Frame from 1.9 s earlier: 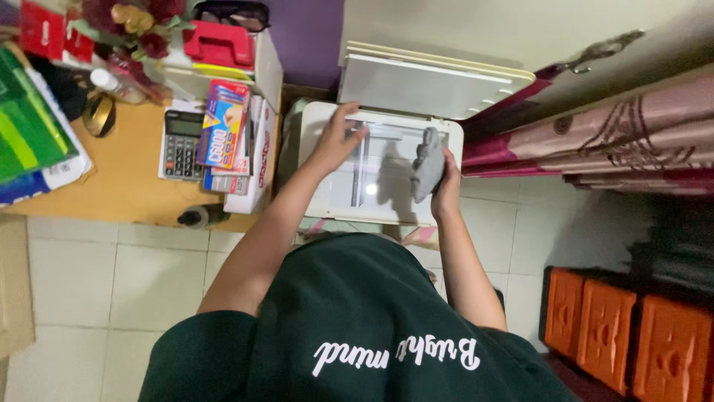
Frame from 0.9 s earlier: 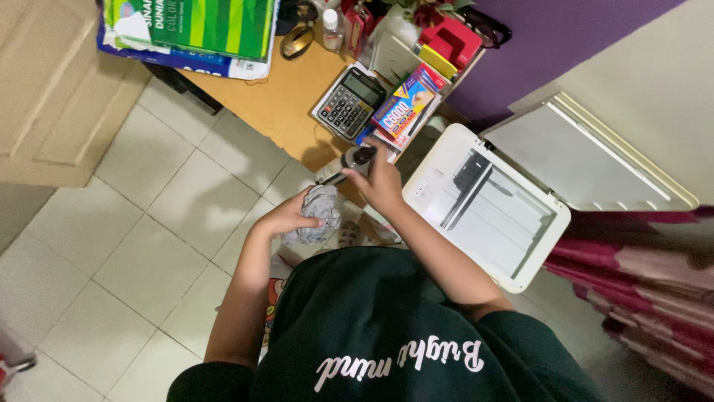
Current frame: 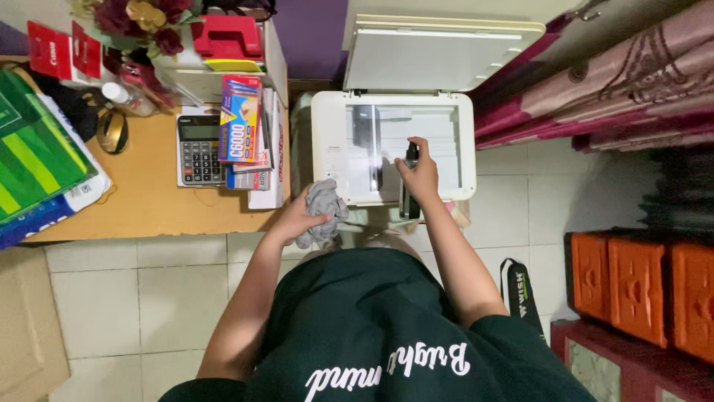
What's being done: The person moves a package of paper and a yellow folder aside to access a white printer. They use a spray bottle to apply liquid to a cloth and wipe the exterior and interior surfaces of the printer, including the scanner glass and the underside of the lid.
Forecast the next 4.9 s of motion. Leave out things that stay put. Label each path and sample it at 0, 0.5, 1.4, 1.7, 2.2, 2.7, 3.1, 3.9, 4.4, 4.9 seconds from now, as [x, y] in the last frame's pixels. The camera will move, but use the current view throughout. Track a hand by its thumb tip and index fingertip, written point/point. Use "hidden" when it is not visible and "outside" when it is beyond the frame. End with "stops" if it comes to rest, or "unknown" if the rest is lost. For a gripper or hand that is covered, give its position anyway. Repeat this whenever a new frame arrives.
gray cloth: [322, 210] [338, 201] [332, 199] [329, 203] [341, 192] [362, 195] [400, 200] [387, 169] [368, 145] [325, 161]
small dark spray bottle: [409, 182] [475, 190] [423, 186] [397, 160] [445, 107] [507, 172] [465, 207] stops
left hand: [331, 218]/[320, 184] [345, 208]/[337, 177] [342, 203]/[322, 177] [337, 205]/[315, 182] [351, 195]/[331, 171] [372, 203]/[356, 175] [410, 205]/[399, 180] [374, 180]/[349, 157] [312, 184]/[311, 165] [312, 183]/[307, 165]
right hand: [396, 162]/[411, 140] [479, 166]/[502, 151] [414, 170]/[421, 145] [386, 147]/[392, 120] [448, 81]/[472, 59] [522, 162]/[555, 142] [465, 210]/[482, 198] [450, 191]/[465, 169] [354, 149]/[351, 130] [317, 173]/[312, 154]

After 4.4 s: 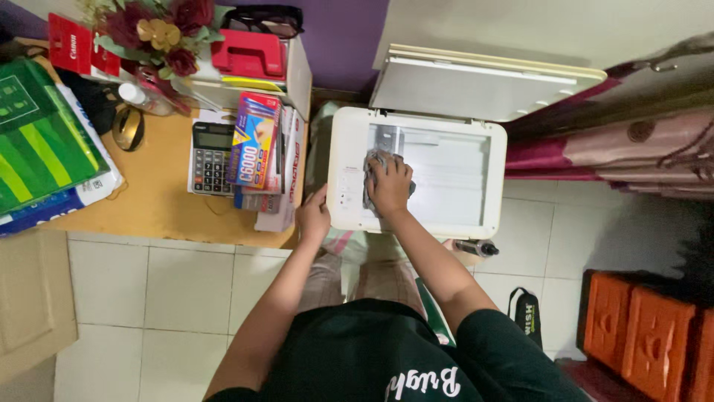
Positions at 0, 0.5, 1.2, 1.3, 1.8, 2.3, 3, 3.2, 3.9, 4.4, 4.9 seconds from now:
gray cloth: [386, 176] [339, 187] [341, 197] [345, 209] [383, 144] [379, 211] [374, 212] [385, 177] [449, 151] [383, 142] [484, 147]
left hand: [323, 206]/[326, 186] [325, 203]/[322, 185] [325, 207]/[324, 183] [326, 208]/[325, 183] [327, 213]/[325, 189] [337, 206]/[332, 181] [348, 199]/[347, 176] [352, 199]/[350, 174] [362, 167]/[359, 143] [354, 164]/[360, 141] [359, 162]/[362, 140]
right hand: [371, 178]/[370, 159] [330, 198]/[326, 180] [332, 211]/[328, 193] [336, 231]/[333, 212] [366, 146]/[373, 128] [365, 223]/[368, 205] [356, 218]/[361, 205] [363, 178]/[371, 162] [441, 140]/[449, 133] [364, 144]/[372, 127] [475, 145]/[486, 135]

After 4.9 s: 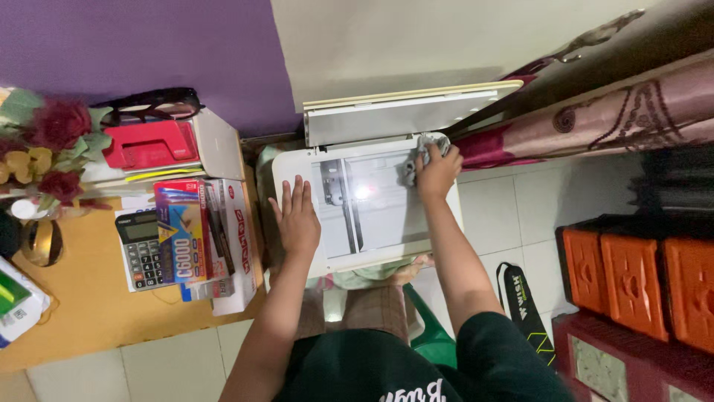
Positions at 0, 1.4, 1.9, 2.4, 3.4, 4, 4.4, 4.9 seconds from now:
gray cloth: [427, 157] [335, 203] [390, 204] [413, 213] [413, 227] [398, 233] [453, 216] [451, 171]
left hand: [308, 205]/[305, 183] [298, 212]/[302, 191] [305, 233]/[307, 213] [303, 233]/[306, 213] [303, 234]/[306, 213] [307, 232]/[311, 213] [315, 233]/[315, 211] [410, 209]/[406, 186]
right hand: [418, 157]/[426, 145] [327, 212]/[326, 190] [381, 211]/[391, 193] [407, 221]/[414, 203] [405, 235]/[407, 229] [394, 258]/[392, 244] [458, 235]/[450, 228] [451, 181]/[446, 172]

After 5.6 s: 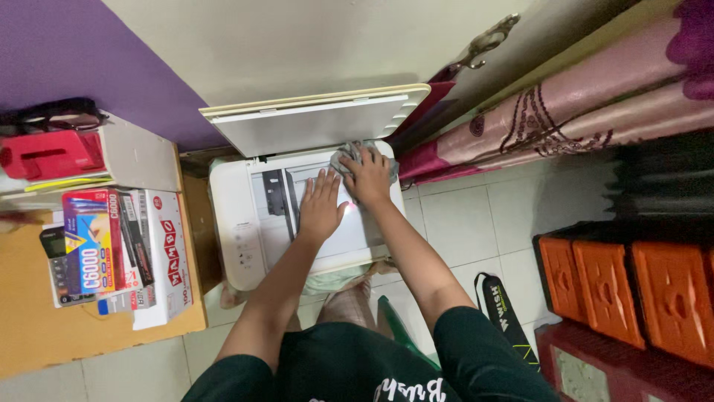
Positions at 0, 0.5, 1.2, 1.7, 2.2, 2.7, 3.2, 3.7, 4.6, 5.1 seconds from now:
gray cloth: [361, 163] [388, 146] [391, 165] [391, 174] [390, 200] [379, 168] [389, 183] [365, 222] [359, 247] [379, 235]
left hand: [346, 205]/[336, 178] [336, 211]/[335, 176] [339, 210]/[336, 180] [343, 193]/[337, 167] [337, 195]/[332, 168] [341, 201]/[335, 169] [330, 214]/[337, 170] [321, 220]/[327, 175] [327, 223]/[333, 178] [288, 221]/[286, 221]
right hand: [349, 178]/[343, 161] [374, 152]/[384, 142] [377, 164]/[375, 152] [380, 171]/[374, 158] [375, 199]/[379, 181] [361, 168]/[363, 153] [379, 176]/[400, 169] [346, 223]/[374, 213] [343, 252]/[360, 237] [364, 233]/[388, 226]

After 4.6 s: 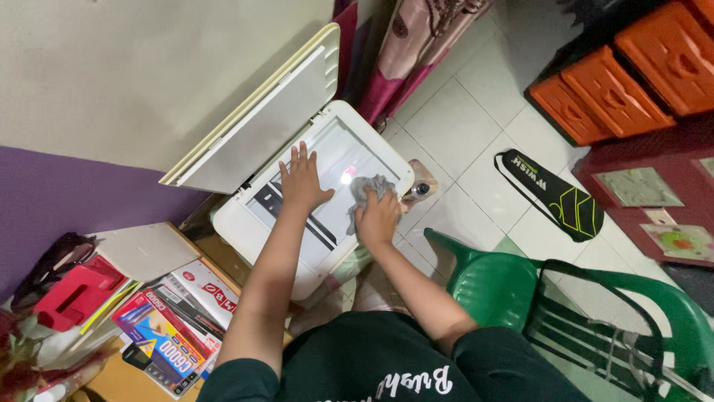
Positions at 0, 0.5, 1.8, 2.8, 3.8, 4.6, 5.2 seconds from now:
gray cloth: [371, 198] [382, 177] [321, 116] [226, 126] [255, 161] [266, 151] [277, 124]
left hand: [332, 194]/[312, 151] [295, 212]/[294, 214] [208, 205]/[194, 192] [189, 159]/[194, 164] [184, 160]/[190, 166] [179, 161]/[187, 166] [207, 147]/[188, 153]
right hand: [360, 210]/[367, 189] [369, 183]/[386, 165] [317, 115]/[319, 103] [219, 142]/[213, 127] [245, 186]/[244, 185] [259, 172]/[248, 175] [280, 144]/[268, 146]

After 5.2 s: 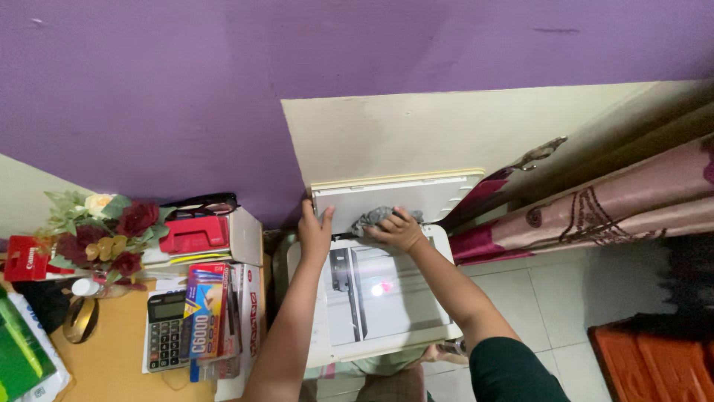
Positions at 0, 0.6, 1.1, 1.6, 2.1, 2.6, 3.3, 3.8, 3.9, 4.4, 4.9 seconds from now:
gray cloth: [384, 220] [399, 191] [433, 206] [406, 209] [458, 190] [445, 206] [438, 216] [439, 213] [441, 213] [425, 234] [446, 191]
left hand: [332, 207]/[315, 202] [341, 215]/[320, 205] [369, 223]/[369, 206] [371, 225]/[379, 208] [387, 217]/[394, 203] [388, 222]/[396, 207] [387, 224]/[394, 209] [387, 226]/[394, 209] [386, 226]/[393, 209] [376, 234]/[381, 218] [312, 213]/[312, 199]
right hand: [375, 234]/[368, 230] [391, 202]/[388, 192] [416, 210]/[445, 202] [394, 222]/[413, 203] [455, 191]/[471, 174] [437, 208]/[456, 194] [434, 219]/[448, 202] [437, 213]/[450, 204] [436, 217]/[449, 207] [430, 225]/[440, 213] [439, 197]/[455, 181]

